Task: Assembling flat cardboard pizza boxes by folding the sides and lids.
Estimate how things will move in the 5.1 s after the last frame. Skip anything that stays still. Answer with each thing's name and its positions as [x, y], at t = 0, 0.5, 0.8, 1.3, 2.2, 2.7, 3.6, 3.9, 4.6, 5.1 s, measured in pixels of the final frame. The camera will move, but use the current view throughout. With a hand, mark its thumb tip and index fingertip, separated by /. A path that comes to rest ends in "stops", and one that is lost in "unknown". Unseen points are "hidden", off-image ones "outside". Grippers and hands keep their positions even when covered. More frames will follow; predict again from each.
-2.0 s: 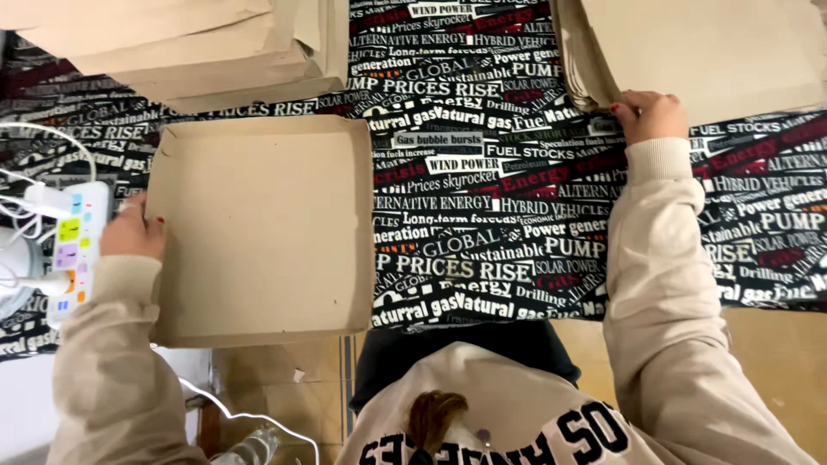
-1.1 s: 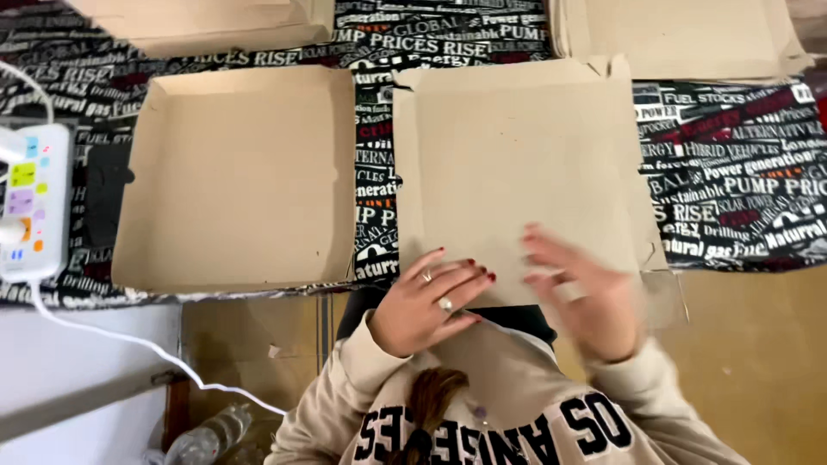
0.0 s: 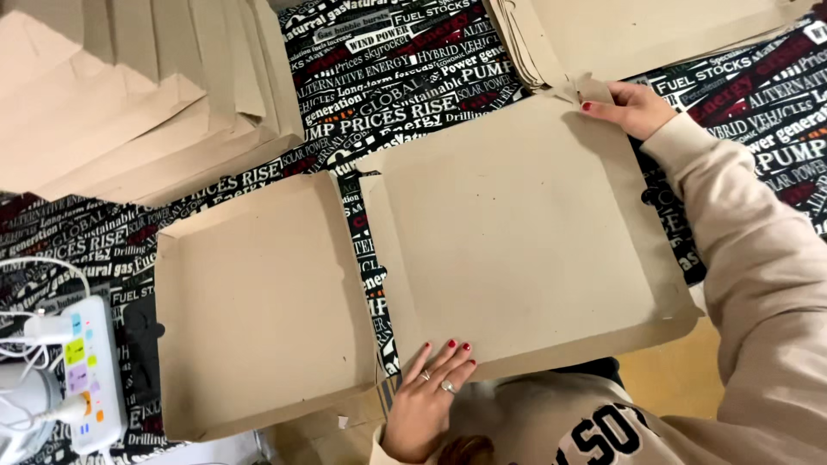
tan cardboard pizza box lid: [519, 235] [516, 237] [519, 237] [521, 231] [524, 241] [525, 242] [525, 250] [523, 226] [508, 257] [511, 261]
left hand: [446, 380]/[473, 365] [453, 368]/[468, 359] [445, 363]/[468, 355] [436, 368]/[468, 354] [441, 365]/[467, 352] [439, 367]/[468, 354] [446, 366]/[464, 360] [478, 374]/[466, 326] [442, 387]/[450, 390] [448, 384]/[451, 384]
right hand: [585, 106]/[584, 104] [586, 106]/[574, 93] [602, 92]/[587, 92] [613, 83]/[592, 94] [593, 108]/[584, 113] [602, 111]/[607, 104] [602, 129]/[601, 121] [680, 154]/[682, 147] [607, 128]/[600, 112] [593, 127]/[580, 127]

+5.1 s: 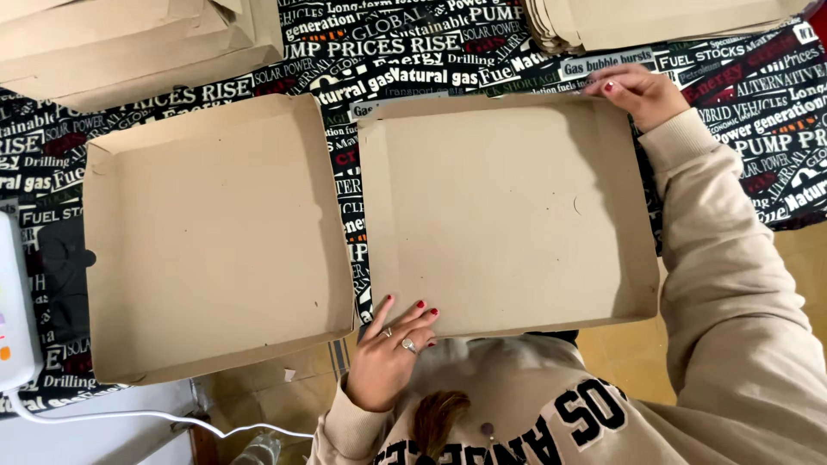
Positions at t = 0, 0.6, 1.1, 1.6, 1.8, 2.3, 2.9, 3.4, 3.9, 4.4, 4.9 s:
tan cardboard pizza box lid: [507, 214] [499, 211] [513, 205] [505, 195] [498, 207] [504, 225] [515, 229] [513, 227] [509, 228] stops
left hand: [432, 332]/[436, 332] [429, 333]/[434, 338] [423, 336]/[435, 333] [457, 309]/[469, 293] [426, 315]/[421, 328] [412, 319]/[414, 335] [410, 323]/[424, 325] [411, 317]/[421, 325] [417, 311]/[423, 319] [417, 309]/[423, 317] [416, 304]/[424, 316]
right hand: [604, 87]/[590, 86] [572, 119]/[583, 52] [596, 96]/[599, 89] [662, 204]/[663, 188] [645, 182]/[642, 179] [566, 87]/[564, 75] [574, 86]/[572, 82] [590, 73]/[587, 67] [575, 93]/[564, 68] [589, 81]/[580, 75] [577, 85]/[567, 85]

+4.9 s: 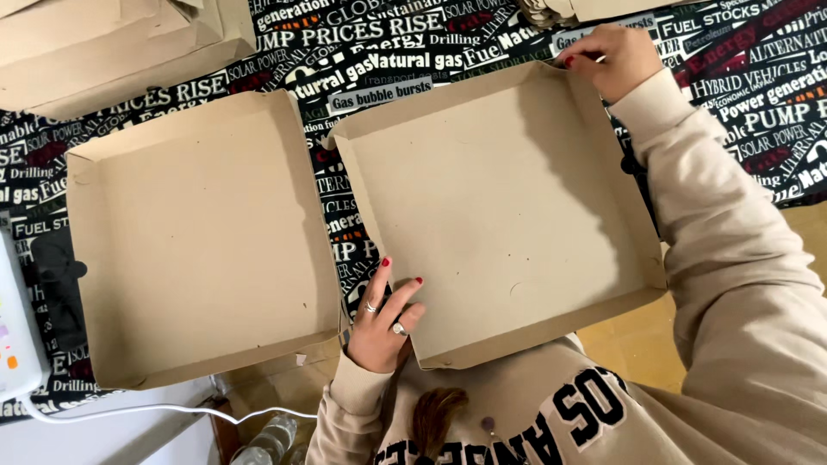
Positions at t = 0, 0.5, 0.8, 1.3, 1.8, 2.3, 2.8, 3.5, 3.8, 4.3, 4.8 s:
tan cardboard pizza box lid: [498, 213] [500, 213] [514, 198] [484, 190] [473, 208] [470, 220] [467, 217] [468, 215] [468, 216] [468, 212] [473, 211]
left hand: [404, 301]/[413, 312] [399, 310]/[415, 312] [411, 311]/[407, 300] [425, 340]/[368, 272] [390, 356]/[353, 299] [388, 357]/[349, 299] [391, 353]/[352, 296] [391, 344]/[351, 295] stops
right hand: [574, 55]/[563, 56] [578, 67]/[573, 27] [571, 65]/[576, 56] [636, 239]/[641, 227] [567, 59]/[556, 42] [565, 55]/[557, 58] [556, 67]/[531, 68] [569, 60]/[552, 63] [570, 64]/[541, 67] [540, 73]/[530, 58] [545, 62]/[540, 59]

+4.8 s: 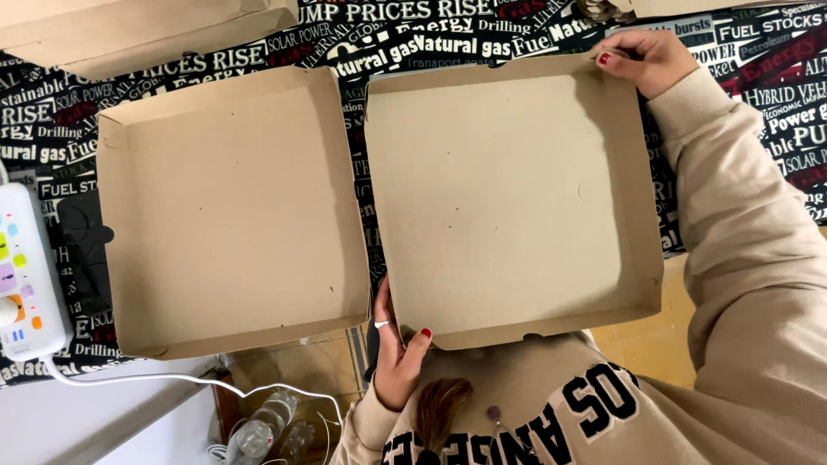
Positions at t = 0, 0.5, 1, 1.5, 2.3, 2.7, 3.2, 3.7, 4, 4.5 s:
tan cardboard pizza box lid: [512, 204] [508, 196] [509, 205] [509, 205] [514, 193] [511, 188] [512, 188] [519, 184] [516, 187] [512, 187]
right hand: [598, 56]/[592, 53] [624, 43]/[627, 35] [611, 62]/[590, 61] [602, 56]/[582, 65] [625, 47]/[634, 43] [613, 38]/[622, 36] [607, 35]/[593, 38] [604, 35]/[607, 34] [608, 36]/[629, 27] [644, 205]/[634, 161]

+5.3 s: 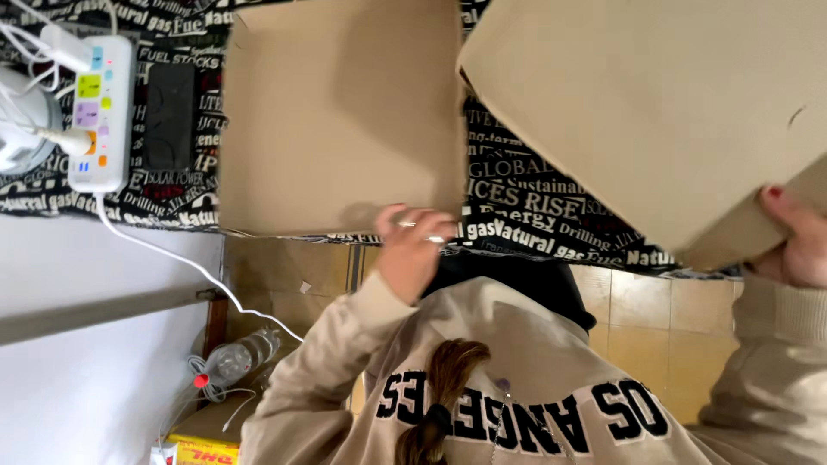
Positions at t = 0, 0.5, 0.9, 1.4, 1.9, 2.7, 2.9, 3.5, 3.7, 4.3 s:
brown cardboard pizza box base: [342, 116] [545, 133] [558, 47] hidden hidden hidden hidden hidden hidden hidden
tan cardboard pizza box lid: [672, 90] [680, 23] [588, 230] [588, 168] [554, 131] [536, 140] [538, 132] [547, 129] [556, 120] [575, 134]
left hand: [441, 230]/[456, 235] [620, 251]/[664, 242] [318, 149]/[377, 127] [434, 135]/[420, 65] [442, 115]/[415, 64] [433, 238]/[408, 177] [458, 250]/[402, 186] [450, 248]/[401, 187] [449, 240]/[412, 184] [420, 225]/[404, 175]
right hand: [765, 190]/[767, 165] [816, 94]/outside [757, 131]/[770, 108] [754, 121]/[779, 65] [684, 119]/[683, 95] [665, 121]/[658, 110] [691, 107]/[660, 103] [680, 116]/[671, 110] [690, 122]/[680, 117] [699, 205]/[701, 186]

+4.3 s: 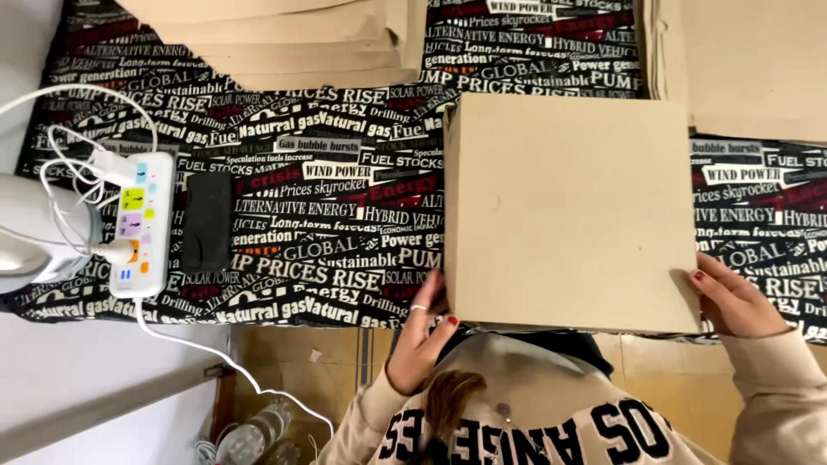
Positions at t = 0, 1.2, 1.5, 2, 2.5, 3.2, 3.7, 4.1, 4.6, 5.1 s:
tan cardboard pizza box lid: [575, 213] [559, 187] [558, 188] [555, 192] [515, 211] [522, 217] [536, 235] [529, 238] [529, 267] [525, 280]
left hand: [450, 317]/[429, 268] [455, 300]/[433, 261] [457, 299]/[444, 264] [449, 312]/[440, 284] [398, 323]/[397, 312] [395, 313]/[386, 296] [429, 308]/[391, 253] [481, 175]/[451, 103] [442, 157]/[440, 143] [441, 176]/[446, 169]
right hand: [697, 275]/[694, 254] [686, 251]/[686, 240] [685, 252]/[685, 247] [690, 278]/[679, 275] [629, 326]/[618, 305] [629, 345]/[618, 302] [667, 263]/[668, 246] [601, 166]/[648, 109] [631, 168]/[621, 157] [625, 186]/[611, 180]

